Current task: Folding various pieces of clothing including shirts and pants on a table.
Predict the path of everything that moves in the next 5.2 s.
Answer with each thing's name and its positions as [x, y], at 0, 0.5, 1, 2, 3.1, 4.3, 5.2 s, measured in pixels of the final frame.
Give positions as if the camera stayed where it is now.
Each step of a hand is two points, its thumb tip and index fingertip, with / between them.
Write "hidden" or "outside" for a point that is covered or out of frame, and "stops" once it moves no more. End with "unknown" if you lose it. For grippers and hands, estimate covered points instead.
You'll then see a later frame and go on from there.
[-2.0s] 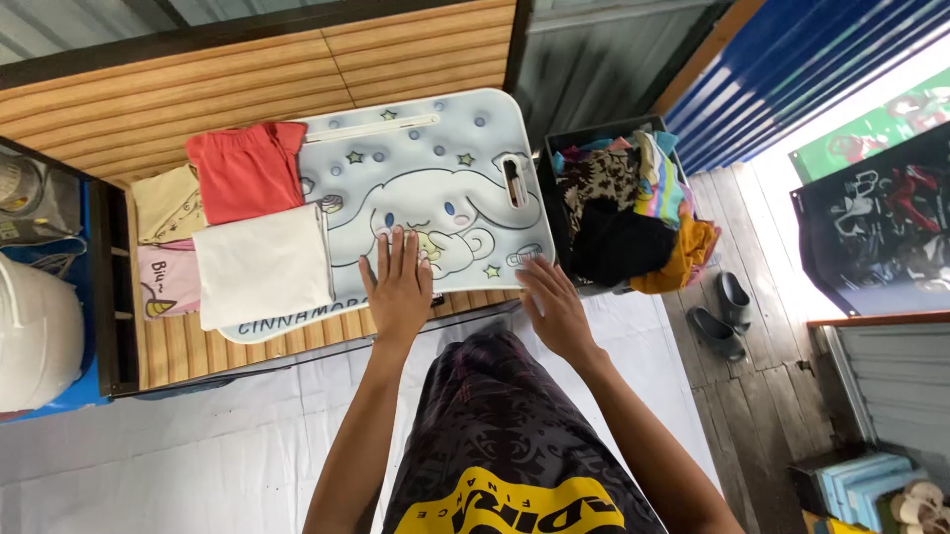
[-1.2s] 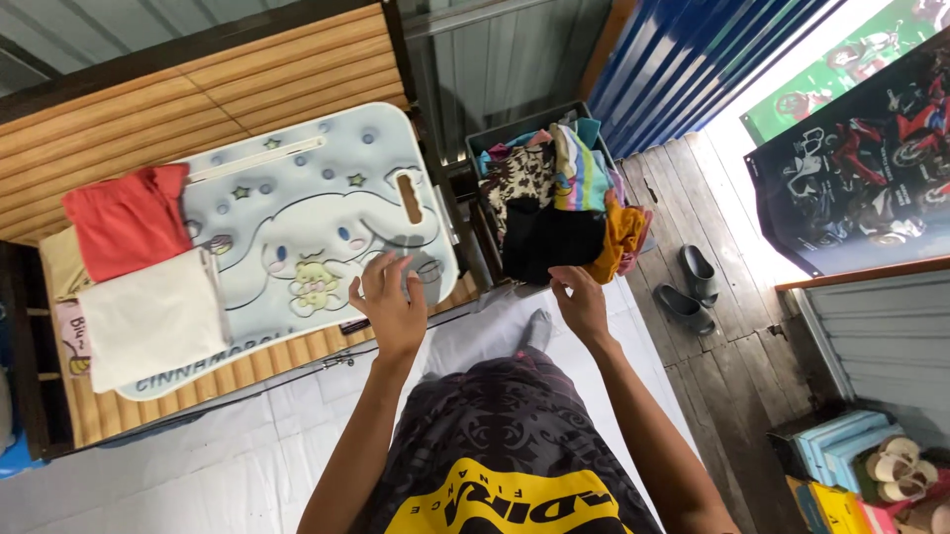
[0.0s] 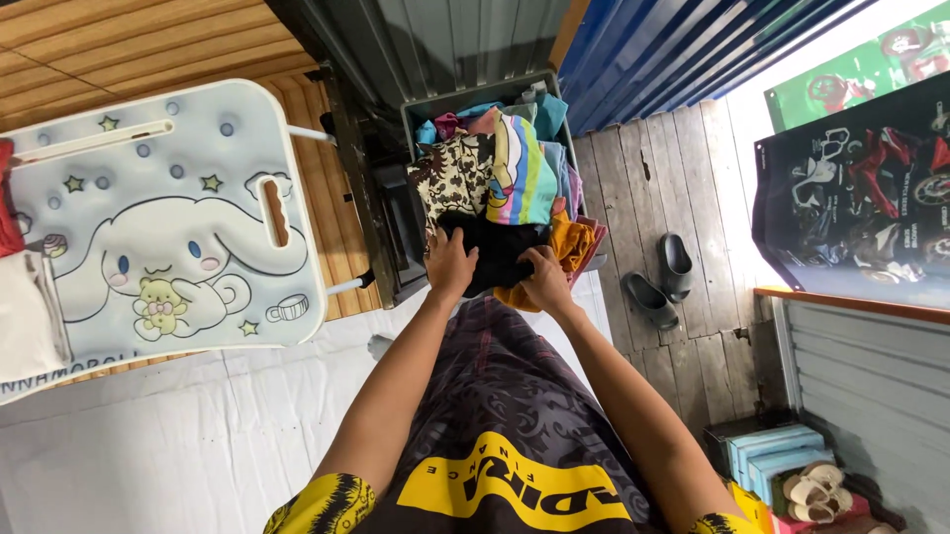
black leggings: [497, 255] [498, 263] [557, 220] [575, 217] [457, 312] outside outside
bundled black garment: [466, 237] [472, 253] [502, 192] [495, 226] [454, 346] stops
left hand: [479, 253]/[460, 230] [478, 251]/[466, 253] [451, 191]/[456, 195] [462, 228]/[440, 216] [382, 393]/[385, 368] outside outside
right hand: [522, 278]/[520, 259] [522, 276]/[525, 260] [591, 216]/[582, 221] [619, 211]/[596, 195] [524, 226]/[491, 230] [337, 502]/[362, 475] outside

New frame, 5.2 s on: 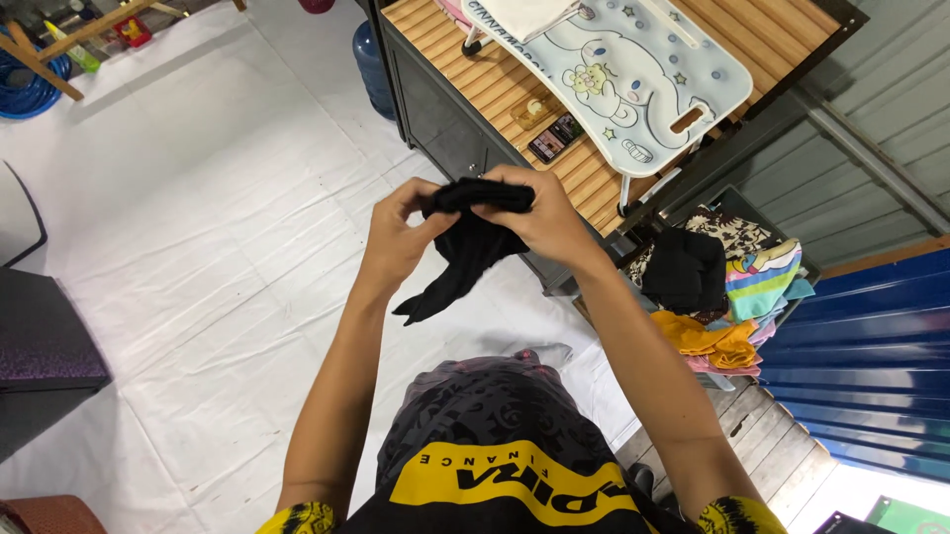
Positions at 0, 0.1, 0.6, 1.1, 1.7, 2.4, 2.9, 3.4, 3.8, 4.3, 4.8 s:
black leggings: [472, 237] [471, 225] [463, 209] [461, 240] [449, 257] [445, 262] [444, 270] [482, 270] [484, 257] [489, 272] [486, 261]
left hand: [452, 214]/[449, 205] [439, 210]/[418, 195] [483, 227]/[459, 206] [395, 208]/[405, 188] [395, 234]/[382, 226] [408, 238]/[400, 208] [413, 237]/[407, 229] [464, 282]/[454, 280] [507, 294]/[492, 272] [449, 324]/[444, 322] [456, 292]/[446, 291]
right hand: [479, 211]/[478, 201] [476, 192]/[473, 175] [479, 199]/[468, 176] [519, 197]/[513, 179] [501, 238]/[511, 228] [509, 253]/[470, 241] [494, 259]/[472, 250] [497, 242]/[488, 229] [477, 251]/[484, 237] [519, 235]/[512, 223] [509, 236]/[496, 223]

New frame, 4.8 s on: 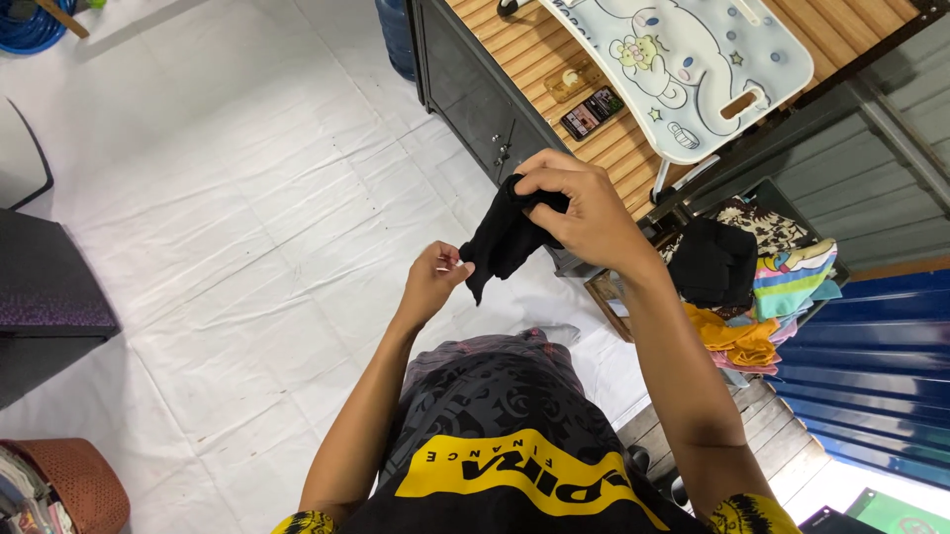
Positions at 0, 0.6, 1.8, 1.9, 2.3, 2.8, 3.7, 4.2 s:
black leggings: [505, 234] [510, 233] [529, 178] [510, 192] [453, 238] [466, 227] [472, 232] [484, 231]
left hand: [469, 265]/[459, 262] [436, 231]/[441, 218] [425, 207]/[428, 209] [424, 196]/[426, 200] [396, 194]/[397, 199] [394, 192]/[399, 200] [387, 189]/[411, 192] [434, 197]/[446, 206]
right hand: [535, 211]/[522, 196] [583, 194]/[571, 169] [665, 110]/[610, 94] [580, 154]/[529, 145] [521, 196]/[505, 205] [528, 192]/[505, 179] [520, 210]/[494, 199] [537, 200]/[528, 170]

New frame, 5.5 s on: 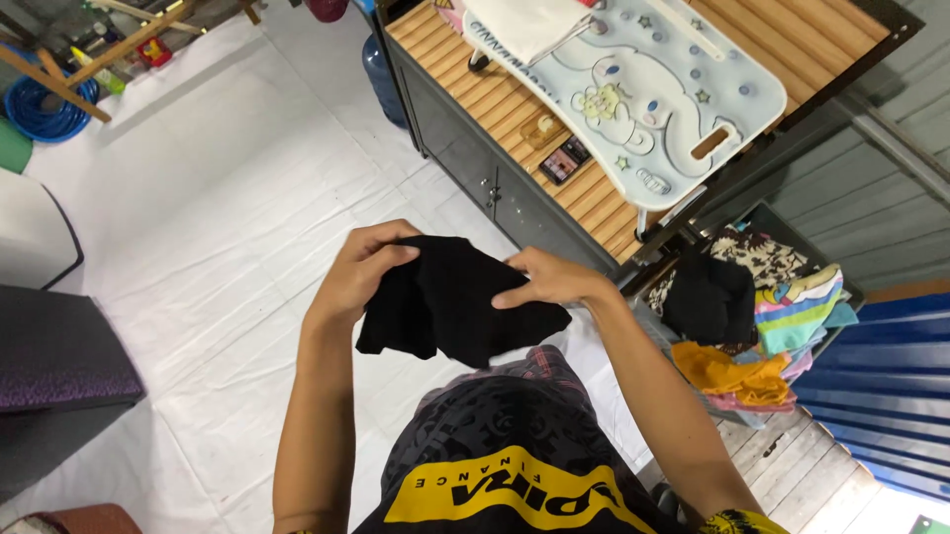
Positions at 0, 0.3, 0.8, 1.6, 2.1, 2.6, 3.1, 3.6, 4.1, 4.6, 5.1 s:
black leggings: [453, 297] [493, 226] [597, 110] [608, 42] [609, 52] [603, 55] [589, 76] [625, 63] [625, 63] [643, 75] [640, 85]
left hand: [412, 251]/[424, 256] [409, 192]/[417, 187] [478, 104]/[477, 113] [461, 106]/[454, 116] [453, 41]/[449, 51] [463, 26]/outside [429, 61]/[439, 55] [595, 53]/[602, 31] [570, 46]/[579, 16] [578, 46]/[590, 20] [628, 49]/[624, 40]
right hand: [499, 305]/[497, 292] [576, 222]/[573, 217] [703, 68]/[710, 51] outside [785, 18]/outside [702, 44]/[697, 35] [600, 81]/[635, 31] [614, 63]/[629, 35] [646, 59]/[658, 36] [748, 104]/[768, 105] [758, 99]/[763, 99]

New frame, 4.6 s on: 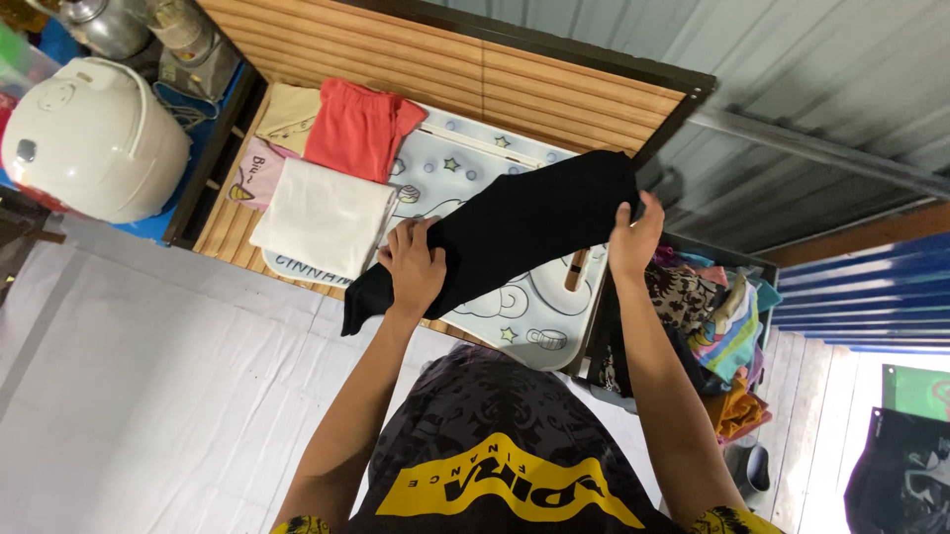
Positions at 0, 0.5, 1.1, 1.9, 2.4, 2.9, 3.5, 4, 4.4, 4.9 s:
black leggings: [512, 230] [514, 228] [514, 227] [455, 231] [470, 184] [471, 146] [529, 185] [521, 161] [556, 193] [567, 227]
left hand: [437, 250]/[434, 219] [484, 207]/[475, 201] [461, 216]/[457, 203] [426, 189]/[440, 164] [393, 125]/[400, 104] [406, 138]/[418, 74] [460, 123]/[472, 105] [452, 117]/[469, 98] [502, 153]/[499, 134] [491, 227]/[519, 193]
right hand: [624, 203]/[640, 189] [629, 189]/[632, 178] [637, 165]/[646, 143] [539, 193]/[514, 218] [508, 163]/[531, 89] [543, 126]/[542, 81] [608, 138]/[619, 106] [608, 140]/[618, 95] [640, 130]/[650, 123] [568, 113]/[570, 105]

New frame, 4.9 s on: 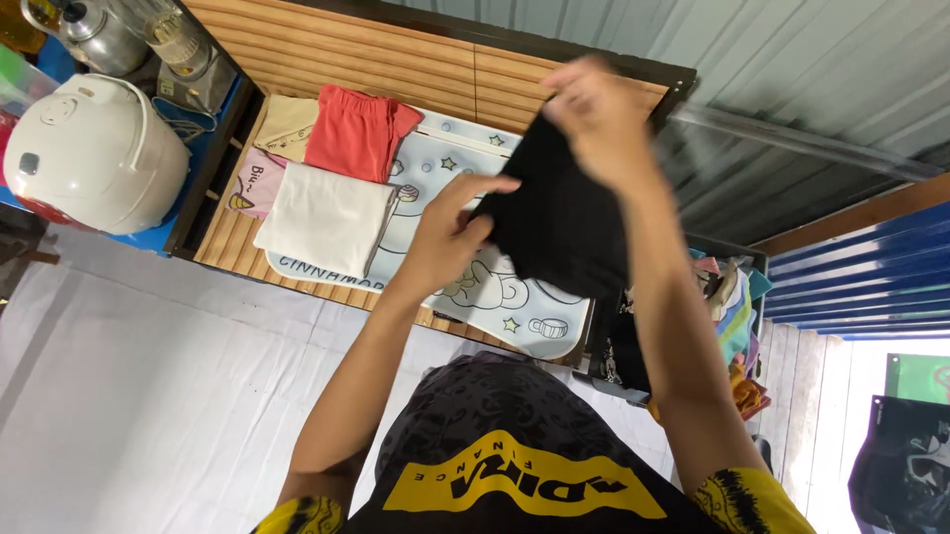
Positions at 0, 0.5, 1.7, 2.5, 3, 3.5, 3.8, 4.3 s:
black leggings: [557, 215] [495, 261] [464, 257] [448, 251] [473, 250] [470, 256] [463, 256] [458, 256]
left hand: [484, 218]/[509, 183] [417, 267]/[430, 242] [397, 278]/[393, 244] [490, 244]/[477, 217] [451, 222]/[451, 235] [450, 215]/[452, 218] [440, 230]/[437, 221] [405, 250]/[404, 238]
right hand: [551, 107]/[553, 99] [539, 213]/[539, 199] [528, 209]/[548, 183] [483, 214]/[484, 216] [543, 200]/[565, 187] [480, 215]/[486, 191] [450, 225]/[453, 206] [423, 233]/[413, 218]

